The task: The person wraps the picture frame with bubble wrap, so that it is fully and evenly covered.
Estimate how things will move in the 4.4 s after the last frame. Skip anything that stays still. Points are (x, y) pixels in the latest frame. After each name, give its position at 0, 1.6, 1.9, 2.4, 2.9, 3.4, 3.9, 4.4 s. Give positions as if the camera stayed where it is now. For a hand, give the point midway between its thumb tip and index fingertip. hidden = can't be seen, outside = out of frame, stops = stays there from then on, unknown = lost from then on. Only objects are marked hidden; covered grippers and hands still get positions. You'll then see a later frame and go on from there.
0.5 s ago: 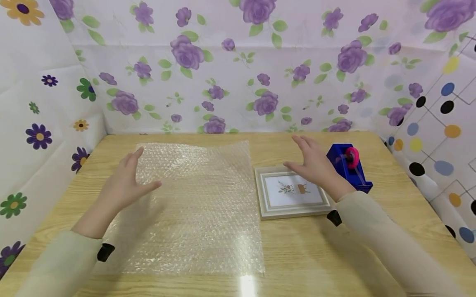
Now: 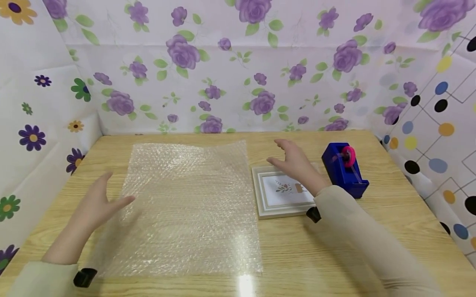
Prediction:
left hand: (124, 182) (106, 238) (107, 238) (107, 236) (108, 222) (103, 223) (108, 200) (115, 183)
right hand: (268, 149) (242, 157) (240, 157) (239, 158) (248, 163) (258, 170) (265, 181) (268, 192)

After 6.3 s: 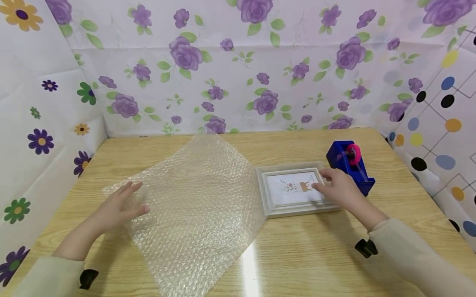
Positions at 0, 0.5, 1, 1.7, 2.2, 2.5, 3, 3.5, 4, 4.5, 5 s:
left hand: (146, 195) (148, 204) (147, 210) (148, 210) unknown
right hand: (311, 177) (325, 177) (320, 188) (323, 188) (322, 188) (321, 187) (319, 187) (318, 188) (317, 190) (319, 181) (324, 176)

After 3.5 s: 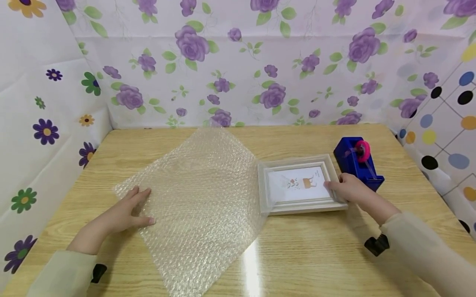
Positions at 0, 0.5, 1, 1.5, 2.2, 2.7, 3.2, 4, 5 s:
clear bubble wrap sheet: (202, 196) (202, 196) (202, 196) (202, 196) (202, 196) (203, 196) (207, 196) (215, 197) (232, 196)
beige picture frame with deer print: (299, 184) (298, 185) (298, 183) (301, 178) (304, 170) (306, 163) (301, 164) (294, 165) (277, 172)
right hand: (325, 186) (324, 188) (326, 179) (331, 173) unknown

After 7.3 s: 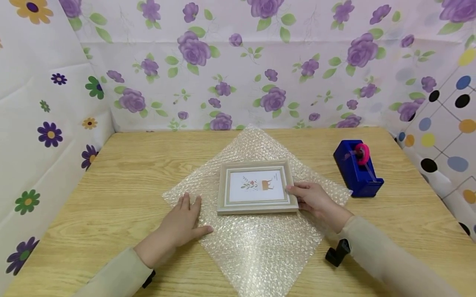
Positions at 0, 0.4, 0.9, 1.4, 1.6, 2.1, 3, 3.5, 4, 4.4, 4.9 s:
left hand: (204, 210) (203, 208) (203, 206) (192, 199) (182, 192) (164, 185) (178, 193) (181, 184) (191, 180) (200, 178) (209, 176)
right hand: (284, 184) (284, 181) (284, 184) (296, 185) (302, 184) (314, 185) (314, 190) (319, 197) (321, 196) stops

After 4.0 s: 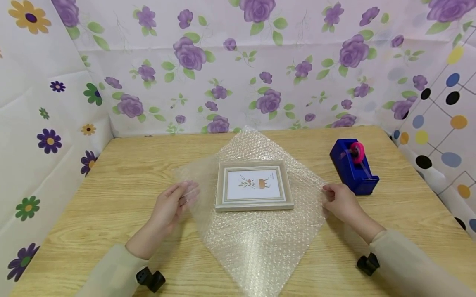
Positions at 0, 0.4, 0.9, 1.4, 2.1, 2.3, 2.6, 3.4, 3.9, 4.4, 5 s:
left hand: (189, 182) (198, 180) (208, 178) (218, 179) (226, 190) (225, 195) (225, 199) (226, 203) stops
right hand: (319, 195) (321, 195) (322, 193) (322, 193) (323, 191) (324, 191) (325, 190) (313, 189) (313, 181) (295, 178) (282, 182)

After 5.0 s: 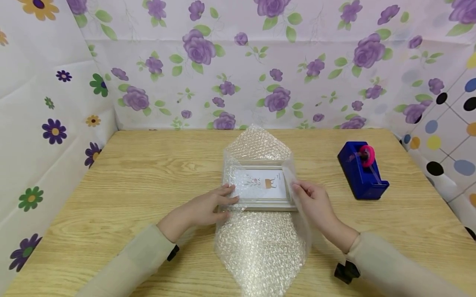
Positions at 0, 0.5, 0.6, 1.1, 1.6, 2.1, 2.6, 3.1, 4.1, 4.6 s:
left hand: (232, 205) (232, 205) (232, 205) (231, 205) (227, 200) (229, 200) (234, 204) (224, 206) (227, 216) (229, 213)
right hand: (289, 183) (276, 187) (275, 188) (268, 196) (275, 199) (279, 203) (282, 206) (292, 211) (289, 219) (291, 214)

